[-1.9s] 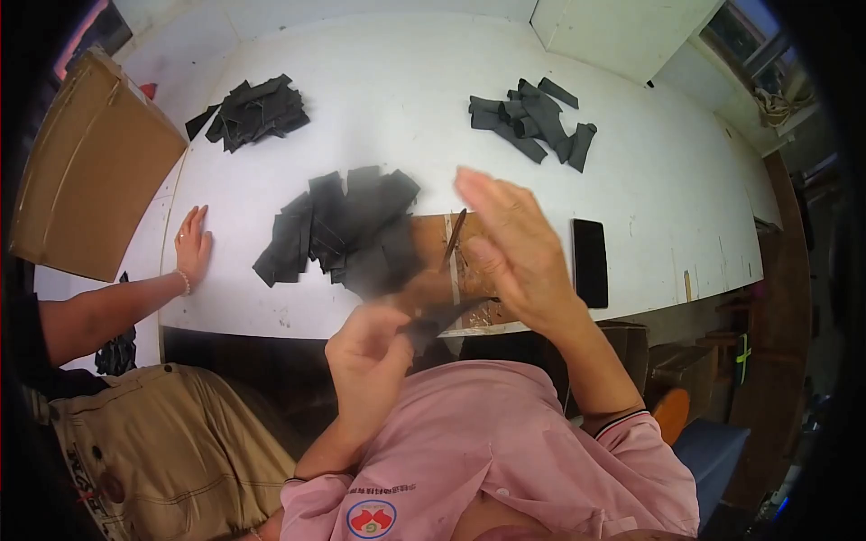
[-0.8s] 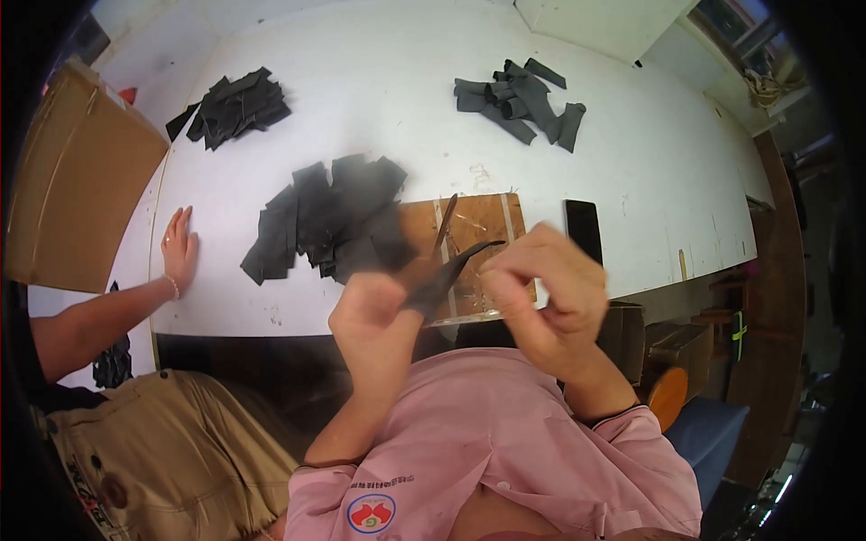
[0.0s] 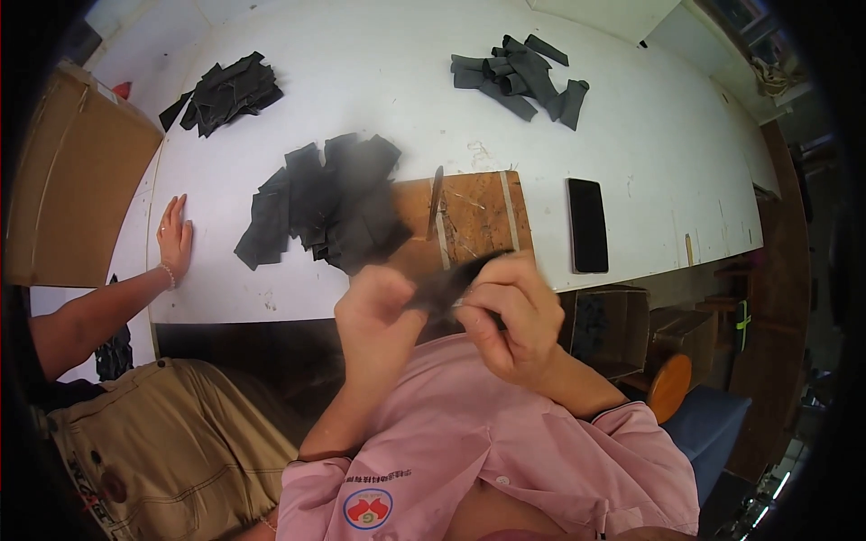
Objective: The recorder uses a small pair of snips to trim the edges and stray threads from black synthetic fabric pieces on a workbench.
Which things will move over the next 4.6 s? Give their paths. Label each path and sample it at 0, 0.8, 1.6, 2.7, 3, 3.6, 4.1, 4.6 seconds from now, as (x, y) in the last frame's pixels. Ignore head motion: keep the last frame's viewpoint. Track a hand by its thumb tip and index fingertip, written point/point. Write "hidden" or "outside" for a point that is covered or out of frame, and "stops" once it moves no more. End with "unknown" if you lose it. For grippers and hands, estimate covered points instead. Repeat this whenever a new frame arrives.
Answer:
black fabric sleeve: (447, 288) (477, 315) (493, 309) (481, 297) (479, 301) (445, 285) (434, 256) (448, 261)
left hand: (423, 306)/(407, 294) (435, 327)/(434, 331) (455, 337)/(461, 327) (432, 306)/(444, 286) (436, 310)/(443, 295) (444, 296)/(442, 290) (452, 283)/(449, 268) (444, 279)/(442, 257)
right hand: (454, 315)/(465, 292) (465, 298)/(470, 308) (479, 289)/(484, 298) (493, 266)/(494, 271) (489, 271)/(489, 275) (458, 299)/(461, 277) (474, 273)/(475, 266) (469, 271)/(474, 281)

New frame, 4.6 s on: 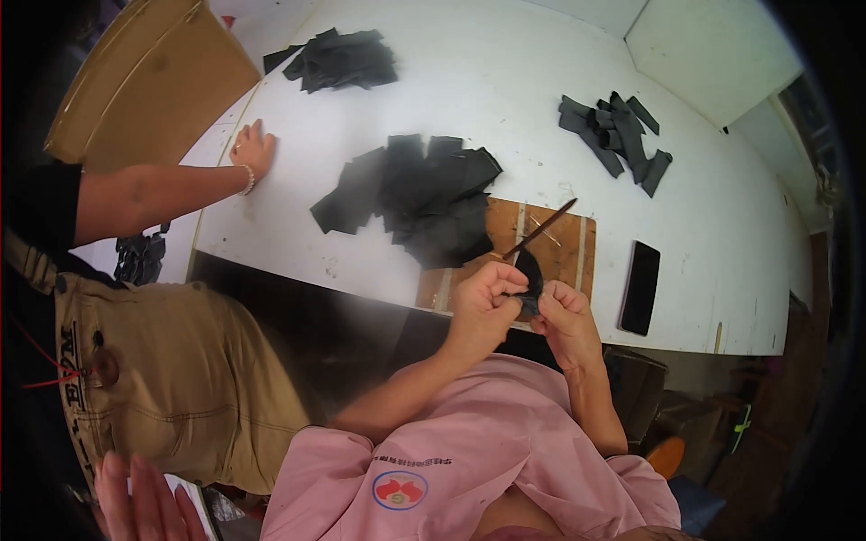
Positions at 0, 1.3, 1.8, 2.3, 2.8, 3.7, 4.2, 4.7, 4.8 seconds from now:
black fabric sleeve: (528, 281) (534, 224) (537, 227) (512, 235) (511, 221) (553, 210) stops
left hand: (515, 297)/(522, 276) (510, 213)/(528, 198) (522, 235)/(535, 203) (506, 229)/(501, 199) (498, 212)/(499, 207) (539, 206)/(525, 168) (149, 366)/(124, 317) (267, 179)/(252, 151) (254, 163)/(239, 139)
right hand: (541, 296)/(541, 307) (556, 209)/(555, 233) (551, 200)/(548, 226) (532, 221)/(527, 237) (522, 238)/(546, 236) (614, 299)/(635, 212) unknown

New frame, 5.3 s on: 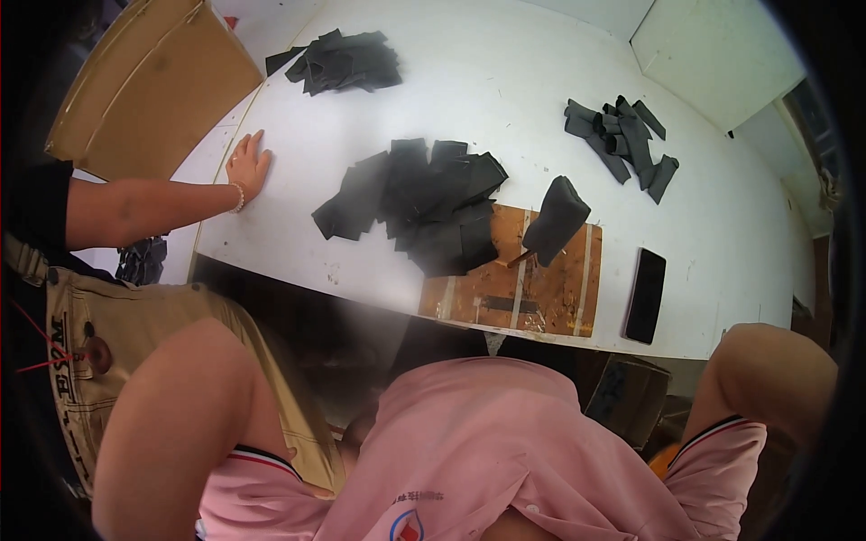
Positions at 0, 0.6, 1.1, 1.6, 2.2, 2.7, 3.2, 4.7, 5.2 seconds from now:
black fabric sleeve: (556, 219) (556, 219) (556, 219) (556, 219) (521, 230) (553, 239) (551, 238) (529, 236) (666, 189)
black fabric sleeve: hidden hidden hidden hidden (444, 157) (444, 157) (444, 157) (444, 157) (433, 139)
left hand: (262, 155)/(251, 131) (330, 85)/(314, 60) (205, 214)/(182, 162) (140, 354)/(77, 221) (534, 224)/(532, 210) (587, 253)/(584, 244) (572, 234)/(575, 218) (542, 237)/(548, 215) (449, 154)/(439, 128)
right hand: (815, 366)/(823, 333) (801, 376)/(829, 247) unknown

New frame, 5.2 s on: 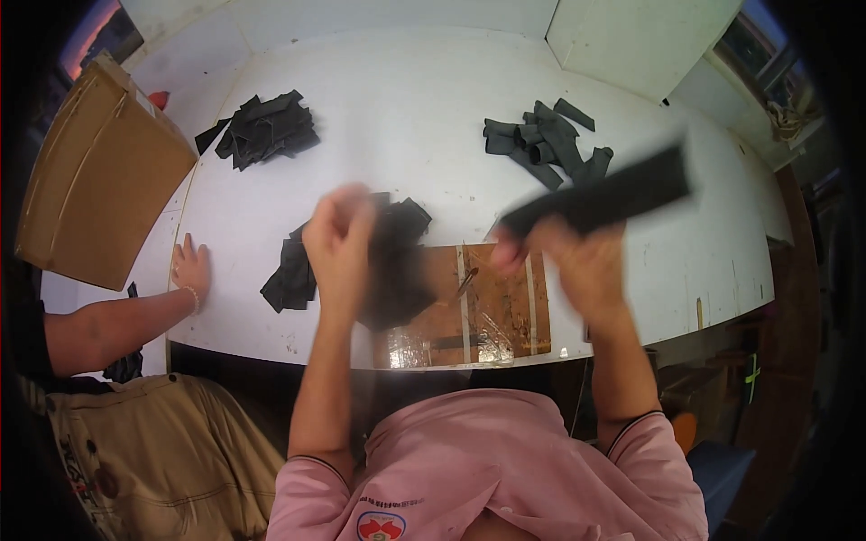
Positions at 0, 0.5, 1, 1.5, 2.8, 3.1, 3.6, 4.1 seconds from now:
black fabric sleeve: (602, 199) (515, 186) stops
black fabric sleeve: (362, 197) (350, 182) (429, 306) (479, 332) (470, 320) (470, 319) (476, 315) (493, 349)
left hand: (375, 213)/(363, 187) (334, 185)/(327, 187) (397, 331)/(394, 305) (436, 342)/(435, 329) (465, 337)/(462, 328) (483, 358)/(482, 335) (474, 328)/(475, 316) (492, 364)/(491, 328)
right hand: (523, 212)/(502, 225) (484, 336)/(480, 324) (427, 337)/(424, 313) (485, 328)/(487, 324) (489, 342)/(489, 332) (493, 347)/(495, 341) (500, 325)/(496, 330) (506, 340)/(509, 344)

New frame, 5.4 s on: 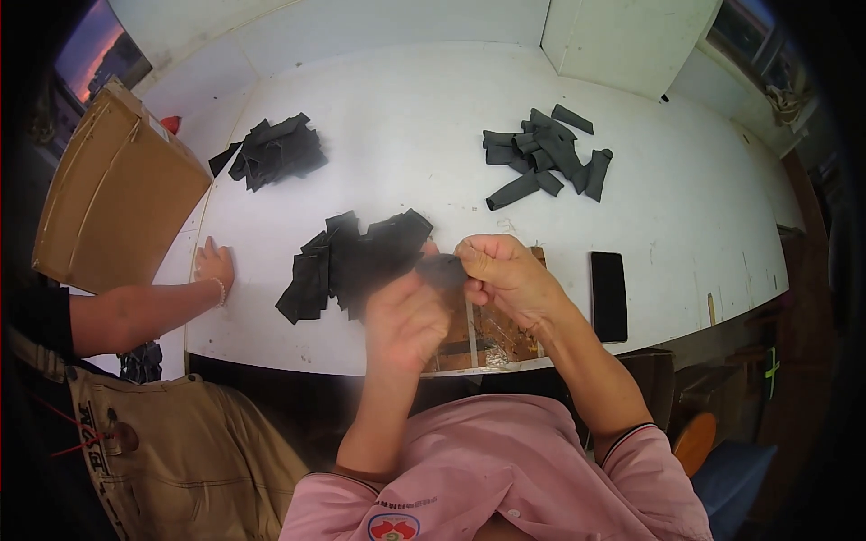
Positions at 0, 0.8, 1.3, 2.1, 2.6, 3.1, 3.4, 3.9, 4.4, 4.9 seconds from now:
black fabric sleeve: (441, 272) (443, 273) (468, 296) (457, 286) (485, 282) (477, 282) (466, 275) (478, 270) stops
left hand: (409, 268)/(430, 245) (417, 271)/(424, 249) (439, 294)/(443, 266) (448, 288)/(447, 274) (486, 295)/(480, 283) (464, 278)/(469, 267) (418, 266)/(426, 262) (470, 270)/(476, 257) (472, 272)/(478, 264) (464, 273)/(472, 267)
right hand: (456, 240)/(459, 272) (454, 244)/(457, 275) (460, 272)/(466, 293) (473, 288)/(479, 275) (465, 307)/(472, 296) (460, 305)/(462, 281) (465, 300)/(478, 297) (486, 290)/(490, 287) (492, 302)/(500, 311) (502, 301)/(485, 302)

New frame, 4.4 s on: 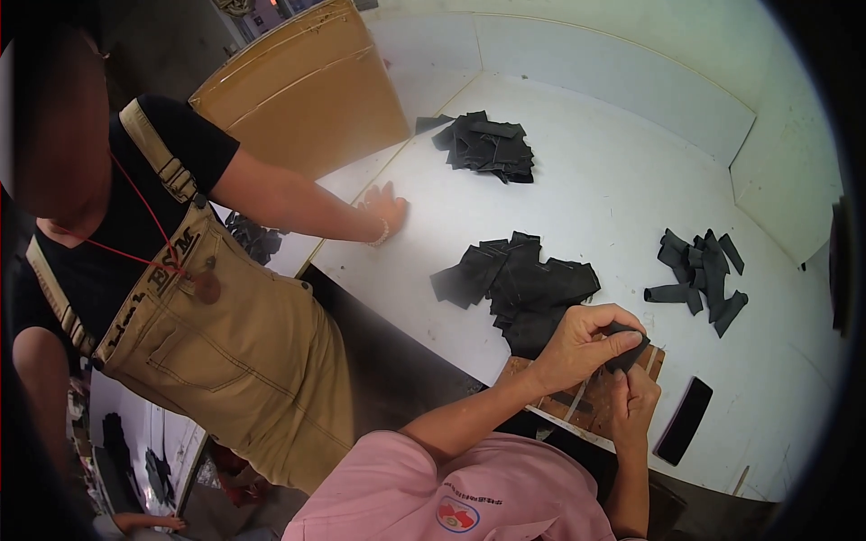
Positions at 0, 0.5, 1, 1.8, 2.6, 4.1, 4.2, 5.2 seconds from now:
black fabric sleeve: (625, 346) (624, 347) (625, 350) (657, 331) (682, 304) stops
black fabric sleeve: (464, 280) (464, 280) (464, 280) (464, 280) (487, 245) (558, 354) (564, 367) (597, 385)
left hand: (633, 340)/(638, 336) (629, 337)/(635, 337) (628, 343)/(634, 340) (582, 315)/(588, 309) (477, 278)/(476, 271) (538, 357)/(540, 357) (543, 370)/(549, 369) (586, 384)/(581, 380)
right hand: (620, 373)/(619, 384) (627, 376)/(613, 370) (630, 375)/(625, 365) (649, 349)/(647, 344) (636, 367)/(628, 365) (559, 387)/(567, 362) (565, 383)/(570, 364) (604, 404)/(608, 395)

